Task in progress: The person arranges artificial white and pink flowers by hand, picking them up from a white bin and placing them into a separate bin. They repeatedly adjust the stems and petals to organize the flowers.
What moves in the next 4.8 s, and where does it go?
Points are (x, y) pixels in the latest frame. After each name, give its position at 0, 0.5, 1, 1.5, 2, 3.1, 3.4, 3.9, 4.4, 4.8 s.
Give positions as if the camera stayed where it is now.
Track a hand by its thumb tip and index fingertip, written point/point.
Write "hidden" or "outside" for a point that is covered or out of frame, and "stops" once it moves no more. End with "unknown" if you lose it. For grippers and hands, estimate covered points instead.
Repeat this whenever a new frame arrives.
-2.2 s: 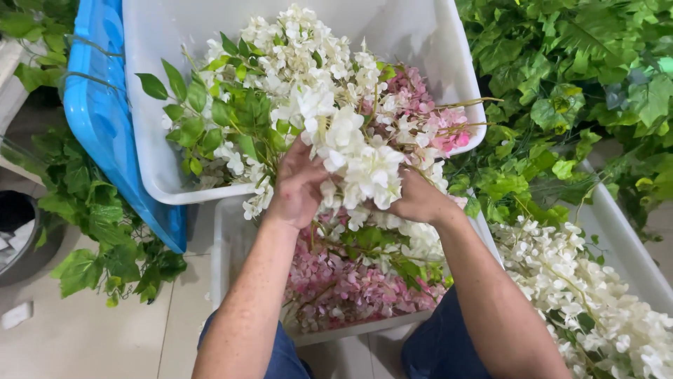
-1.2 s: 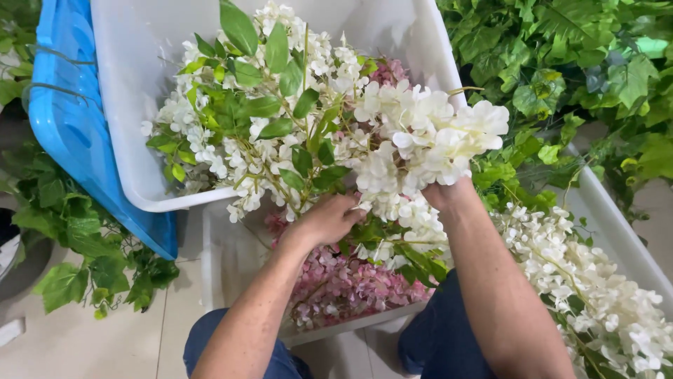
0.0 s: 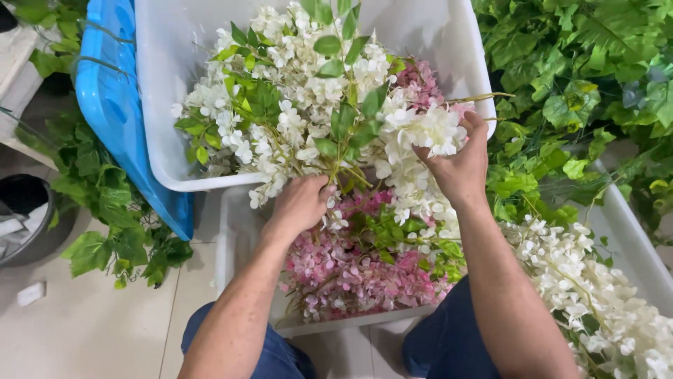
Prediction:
white artificial flower bunch with dark green leaves: (379, 147) (368, 137) (376, 148) (370, 154) (378, 135) (382, 156) (383, 153) (369, 138) (357, 140) (361, 144)
left hand: (334, 197)/(330, 205) (322, 155)/(330, 150) (344, 190)/(347, 175) (327, 206)/(328, 204) (353, 160)/(352, 142) (383, 195)/(386, 168) (389, 199)/(388, 184) (356, 187)/(373, 164) (342, 165)/(354, 159) (352, 185)/(362, 184)
right hand: (417, 149)/(470, 115) (389, 194)/(424, 113) (348, 171)/(345, 165) (392, 149)/(384, 154) (391, 159)/(381, 153) (403, 146)/(386, 117) (370, 141)/(364, 119) (350, 188)/(338, 179) (367, 188)/(364, 186) (390, 179)/(382, 166)

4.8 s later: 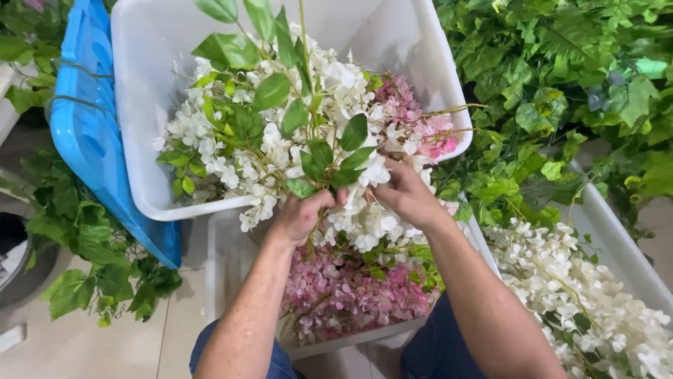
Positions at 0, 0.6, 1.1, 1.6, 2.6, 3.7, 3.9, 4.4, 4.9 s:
white artificial flower bunch with dark green leaves: (342, 163) (357, 168) (344, 162) (340, 164) (326, 170) (343, 165) (342, 164) (330, 150) (340, 148)
left hand: (336, 204)/(346, 202) (313, 183)/(330, 175) (323, 184)/(332, 194) (339, 192)/(326, 200) (318, 175)/(302, 189) (310, 177)/(301, 184) (313, 176)/(307, 181) (318, 182)/(317, 188) (388, 206)/(377, 179)
right hand: (373, 196)/(364, 183) (426, 150)/(416, 126) (365, 183)/(372, 172) (371, 196)/(371, 158) (380, 179)/(369, 165) (447, 141)/(457, 142) (451, 146)/(459, 144) (405, 166)/(401, 139) (374, 189)/(357, 165)

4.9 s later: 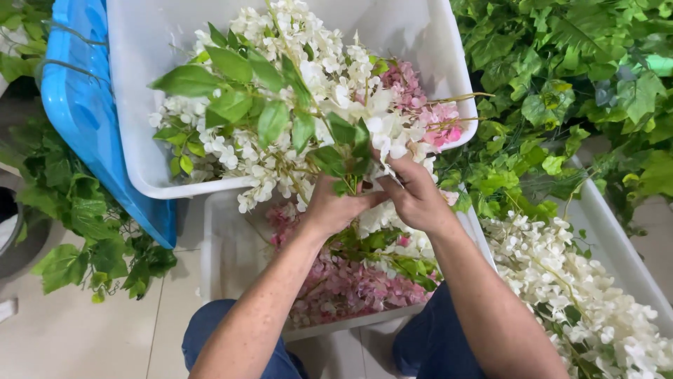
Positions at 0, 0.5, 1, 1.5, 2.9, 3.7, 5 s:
white artificial flower bunch with dark green leaves: (347, 132) (343, 133) (324, 128) (328, 135) (363, 145) (351, 134) (403, 151)
left hand: (394, 193)/(384, 164) (362, 169)/(360, 151) (326, 174)/(323, 151) (318, 173)/(308, 151) (355, 183)/(350, 198) (325, 159)/(333, 172) (364, 222)/(370, 198)
right hand: (379, 175)/(363, 150) (376, 178)/(354, 160) (370, 182)/(367, 175) (381, 215)/(380, 222) (397, 172)/(393, 133) (425, 148)/(418, 131) (461, 138)/(454, 134)

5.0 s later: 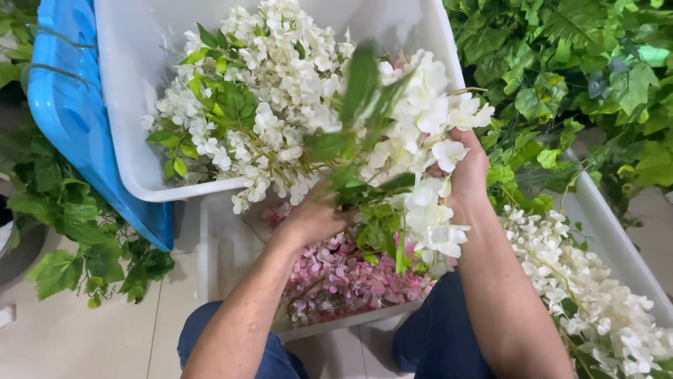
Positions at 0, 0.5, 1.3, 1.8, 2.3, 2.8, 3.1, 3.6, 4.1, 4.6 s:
white artificial flower bunch with dark green leaves: (394, 147) (373, 137) (365, 113) (412, 133) (458, 101) (462, 93) (424, 105) (387, 98) (401, 117) (498, 146)
left hand: (357, 219)/(363, 195) (343, 176)/(346, 197) (326, 147)/(318, 149) (369, 168)/(332, 114) (344, 192)/(345, 163) (340, 162)/(340, 141) (411, 225)/(346, 136) (341, 184)/(327, 147) (338, 201)/(355, 175) (394, 162)/(414, 144)
right hand: (451, 132)/(445, 129) (444, 131)/(448, 124) (421, 129)/(448, 96) (445, 144)/(450, 140) (450, 115)/(441, 131) (455, 120)/(434, 139) (368, 123)/(368, 138) (417, 166)/(422, 176) (411, 159)/(365, 120) (479, 163)/(465, 127)

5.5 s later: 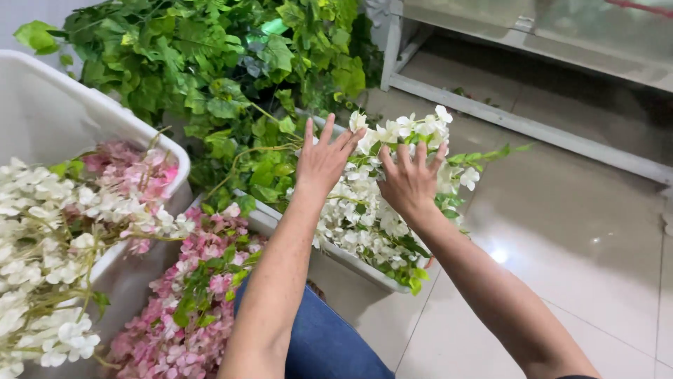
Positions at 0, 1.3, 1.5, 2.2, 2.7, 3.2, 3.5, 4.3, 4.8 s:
white artificial flower bunch with dark green leaves: (394, 153) (390, 208) (391, 204) (298, 215) stops
left hand: (345, 150)/(364, 129) (368, 232)/(365, 208) (372, 227)/(367, 203) (337, 161)/(325, 126) (168, 197)/(132, 165) (55, 317)/(17, 308) (58, 347)/(13, 323) outside/(4, 359) (24, 329)/(27, 328)
right hand: (389, 172)/(386, 148) (366, 223)/(381, 205) (370, 224)/(382, 202) (339, 166)/(336, 128) (182, 198)/(153, 154) (76, 321)/(39, 302) (80, 313)/(91, 309) (28, 341)/(32, 314) (46, 308)/(50, 285)

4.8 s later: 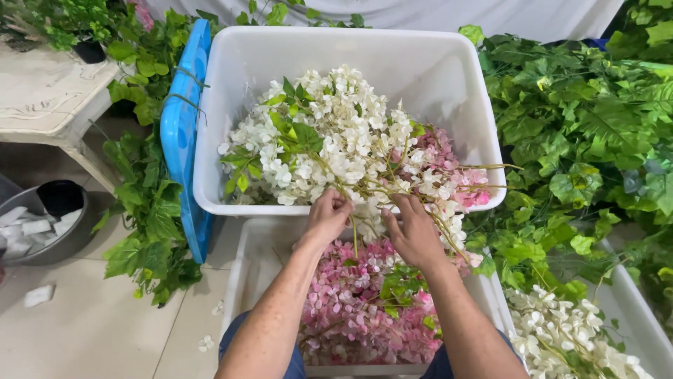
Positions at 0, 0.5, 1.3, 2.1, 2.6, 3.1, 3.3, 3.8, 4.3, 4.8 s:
white artificial flower sprig with light green leaves: (336, 163) (336, 167) (329, 168) (385, 142) (371, 139) (364, 128) (365, 135) (388, 143) (405, 140) (371, 143)
left hand: (347, 205)/(345, 204) (344, 195)/(345, 212) (315, 184)/(313, 191) (355, 186)/(356, 188) (359, 188)/(361, 186) (352, 194)/(353, 190) (348, 193)/(350, 189) (358, 195)/(363, 187) (362, 196)/(363, 181) (368, 201)/(371, 189)
right hand: (384, 215)/(389, 202) (392, 226)/(386, 213) (344, 273)/(331, 243) (363, 230)/(361, 195) (365, 227)/(364, 197) (394, 207)/(391, 198) (405, 203)/(406, 182) (351, 240)/(356, 231) (406, 200)/(403, 196) (367, 223)/(366, 213)

